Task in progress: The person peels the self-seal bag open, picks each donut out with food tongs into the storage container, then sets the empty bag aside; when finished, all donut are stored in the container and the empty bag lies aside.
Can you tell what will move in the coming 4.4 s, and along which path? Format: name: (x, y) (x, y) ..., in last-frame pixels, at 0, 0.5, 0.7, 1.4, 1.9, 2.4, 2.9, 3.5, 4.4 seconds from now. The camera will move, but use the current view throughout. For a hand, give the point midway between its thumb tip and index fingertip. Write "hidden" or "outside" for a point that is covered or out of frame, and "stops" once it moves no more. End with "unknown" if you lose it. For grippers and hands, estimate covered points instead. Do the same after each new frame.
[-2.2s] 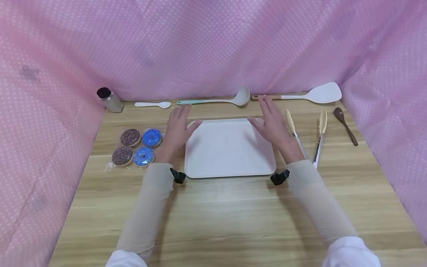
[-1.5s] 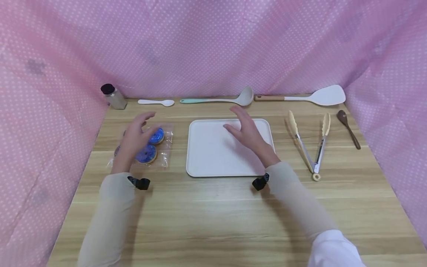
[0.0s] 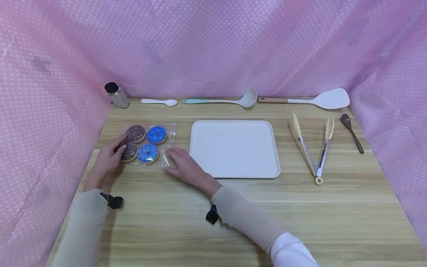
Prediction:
right hand: (160, 160) (162, 163) (162, 166) (169, 160) (163, 159) (169, 157) (169, 153) (171, 151) (171, 142)

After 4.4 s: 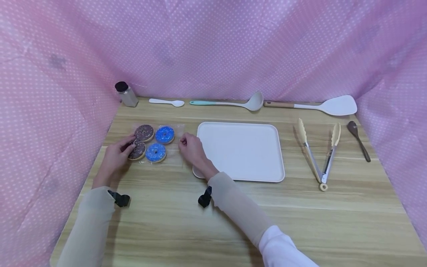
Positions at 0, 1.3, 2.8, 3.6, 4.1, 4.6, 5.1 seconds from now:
right hand: (178, 142) (181, 137) (182, 131) (188, 128) stops

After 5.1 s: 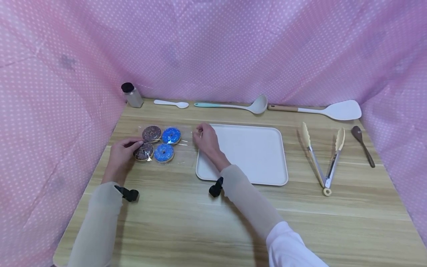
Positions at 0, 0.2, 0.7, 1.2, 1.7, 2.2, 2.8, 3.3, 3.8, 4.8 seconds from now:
right hand: (194, 131) (192, 132) (184, 149) (183, 151) (183, 152) (185, 146) (218, 134) (255, 130) (296, 136) (326, 158)

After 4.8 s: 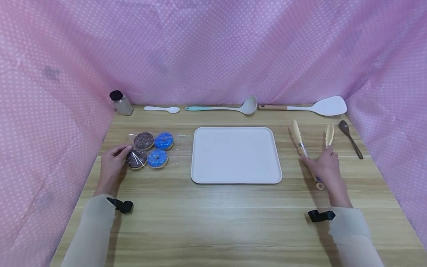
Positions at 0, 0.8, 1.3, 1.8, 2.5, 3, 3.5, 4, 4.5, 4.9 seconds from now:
metal tongs with cream tips: (315, 152) (312, 148) (292, 136) (268, 134) (233, 141) (219, 146) (213, 149) (206, 149) stops
right hand: (316, 153) (315, 146) (291, 138) (267, 139) (236, 143) (223, 148) (217, 151) (209, 151) (210, 151) (207, 149)

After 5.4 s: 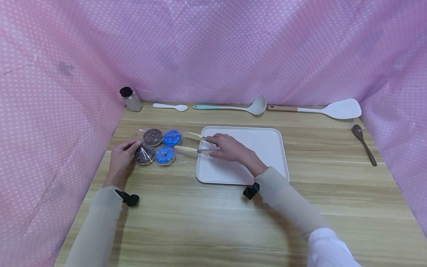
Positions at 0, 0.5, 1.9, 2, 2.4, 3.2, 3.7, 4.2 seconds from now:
metal tongs with cream tips: (204, 145) (200, 144) (209, 148) (211, 149) (217, 150) (237, 148) (253, 145) (256, 146)
dark blue frosted donut: (172, 139) (172, 139) (180, 143) (181, 143) (186, 144) (206, 138) (222, 133) (226, 133)
right hand: (206, 147) (203, 146) (212, 150) (213, 151) (219, 153) (243, 151) (258, 148) (261, 149)

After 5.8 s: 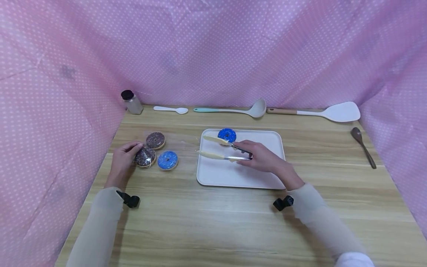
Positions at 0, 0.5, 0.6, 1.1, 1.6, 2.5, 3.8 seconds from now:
metal tongs with cream tips: (230, 152) (216, 154) (214, 155) (214, 154) (204, 156) (199, 158) (237, 148)
light blue frosted donut: (168, 160) (168, 160) (168, 160) (168, 160) (168, 160) (167, 161) (202, 141)
right hand: (233, 154) (220, 156) (218, 156) (218, 156) (209, 157) (202, 159) (241, 150)

